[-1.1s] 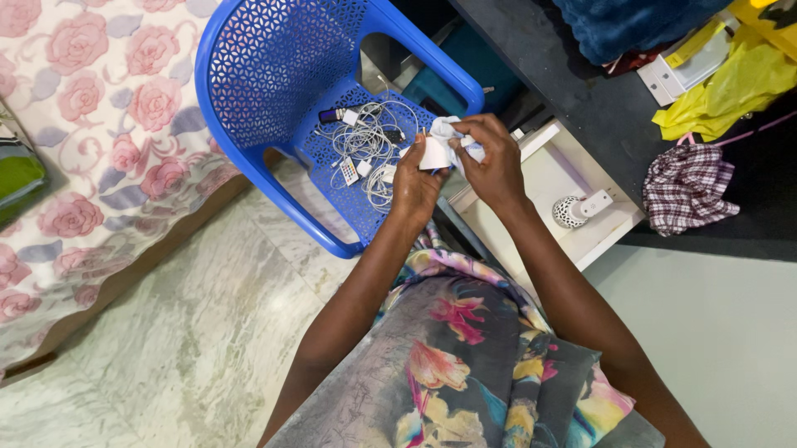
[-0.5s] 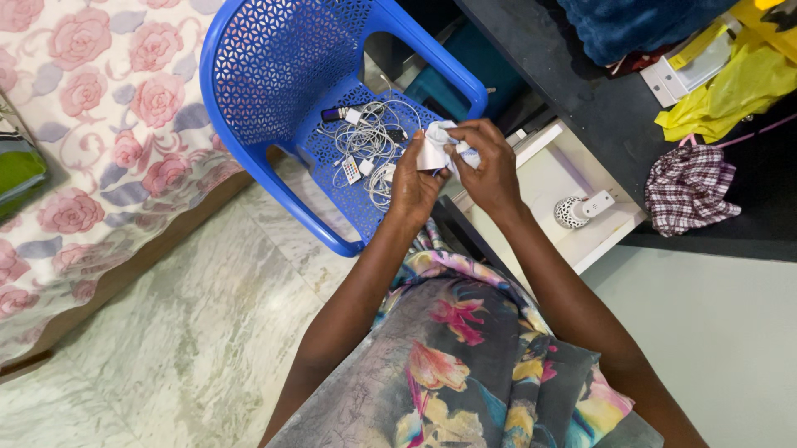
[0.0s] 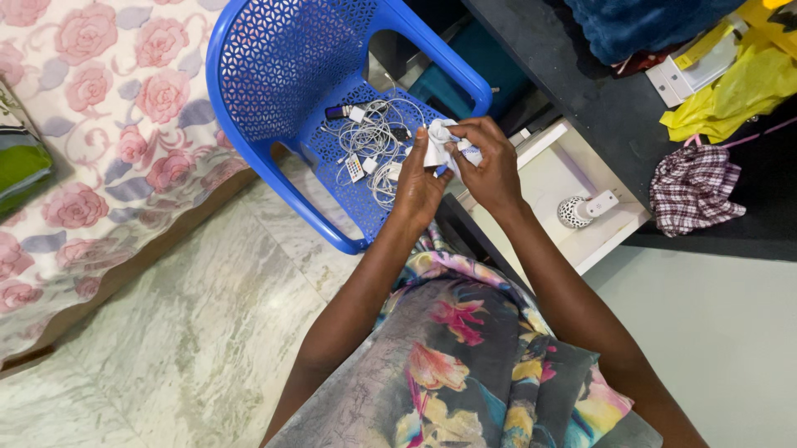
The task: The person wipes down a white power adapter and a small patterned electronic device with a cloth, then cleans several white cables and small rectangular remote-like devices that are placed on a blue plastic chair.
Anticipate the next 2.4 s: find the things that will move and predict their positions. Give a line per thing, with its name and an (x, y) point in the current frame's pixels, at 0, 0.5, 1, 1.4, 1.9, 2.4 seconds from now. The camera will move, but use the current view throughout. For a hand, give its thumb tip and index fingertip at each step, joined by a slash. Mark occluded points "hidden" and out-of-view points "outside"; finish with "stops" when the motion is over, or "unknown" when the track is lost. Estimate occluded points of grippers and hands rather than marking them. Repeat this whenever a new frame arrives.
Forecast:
pale blue-white cloth: (456, 142) (451, 141) (445, 162) (441, 178) (446, 165) (445, 159)
left hand: (418, 134)/(436, 133) (409, 137)/(433, 133) (406, 138)/(425, 135) (408, 133)/(428, 134) (406, 135)/(432, 135) (401, 137)/(426, 138)
right hand: (448, 153)/(450, 135) (447, 155)/(444, 137) (449, 175)/(437, 155) (450, 186)/(433, 165) (450, 176)/(438, 155) (443, 170)/(436, 151)

